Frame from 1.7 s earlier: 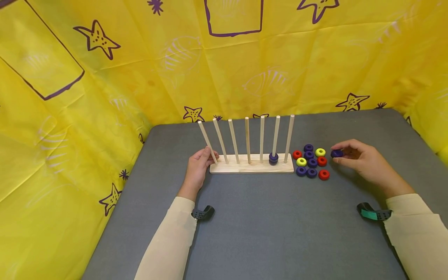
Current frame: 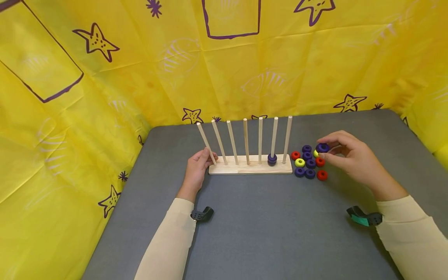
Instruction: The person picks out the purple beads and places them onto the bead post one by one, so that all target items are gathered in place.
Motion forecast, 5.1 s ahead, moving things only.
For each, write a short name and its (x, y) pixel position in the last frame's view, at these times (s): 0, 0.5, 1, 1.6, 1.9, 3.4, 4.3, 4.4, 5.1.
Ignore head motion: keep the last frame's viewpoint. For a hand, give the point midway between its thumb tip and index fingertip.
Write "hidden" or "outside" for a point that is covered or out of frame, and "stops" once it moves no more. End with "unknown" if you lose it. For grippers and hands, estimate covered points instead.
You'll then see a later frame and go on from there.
purple bead: (322, 148) (316, 148) (309, 141) (302, 134) (296, 127) (279, 115) (277, 118) (277, 117) (272, 154)
right hand: (320, 151) (313, 151) (306, 145) (299, 137) (293, 131) (276, 116) (274, 119) (274, 119) (277, 115)

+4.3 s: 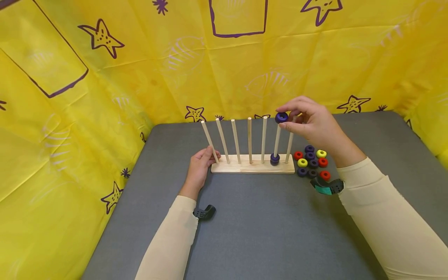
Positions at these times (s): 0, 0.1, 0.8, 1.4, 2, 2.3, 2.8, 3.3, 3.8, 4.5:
purple bead: (281, 117) (281, 117) (275, 154) stops
right hand: (279, 119) (279, 118) (282, 115) (297, 103) (307, 107) (311, 110) (317, 115) (319, 121) (315, 132) (309, 144)

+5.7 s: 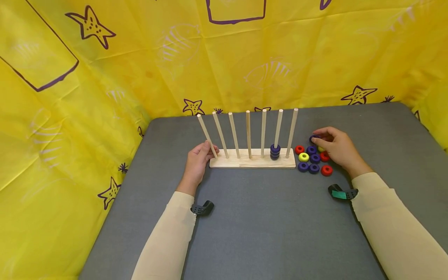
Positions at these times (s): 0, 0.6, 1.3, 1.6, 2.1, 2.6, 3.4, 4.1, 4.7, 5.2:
purple bead: (314, 139) (315, 136) (321, 133) (321, 132) (316, 129) (311, 127) (310, 116) (308, 107) (299, 106) (290, 107)
right hand: (312, 136) (314, 134) (318, 134) (319, 132) (314, 130) (309, 129) (306, 117) (305, 109) (296, 108) (286, 108)

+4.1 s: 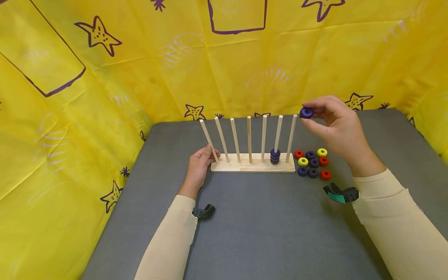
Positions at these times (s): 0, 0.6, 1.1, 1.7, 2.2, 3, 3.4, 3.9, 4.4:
purple bead: (307, 113) (298, 112) (290, 112) (286, 113) (283, 113) (275, 148) stops
right hand: (303, 115) (295, 113) (286, 114) (281, 114) (280, 114) (279, 115) (284, 112) (301, 102) (309, 111)

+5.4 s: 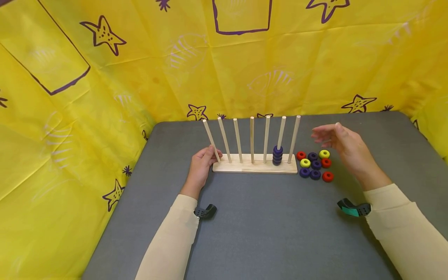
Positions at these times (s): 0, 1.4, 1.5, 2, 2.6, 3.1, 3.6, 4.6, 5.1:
purple bead: (313, 156) (313, 156) (313, 156) (313, 154) (315, 151) (317, 148) (320, 145) stops
right hand: (323, 128) (314, 151) (314, 151) (312, 152) (313, 151) (316, 147) (319, 144) stops

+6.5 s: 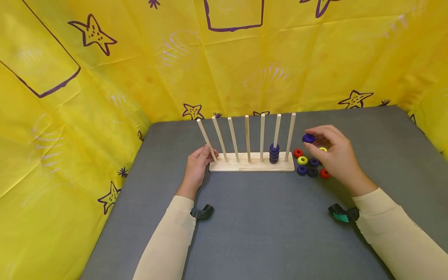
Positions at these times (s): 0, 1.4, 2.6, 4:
purple bead: (309, 138) (298, 119) (282, 113) (275, 143)
right hand: (306, 140) (294, 120) (277, 113) (279, 112)

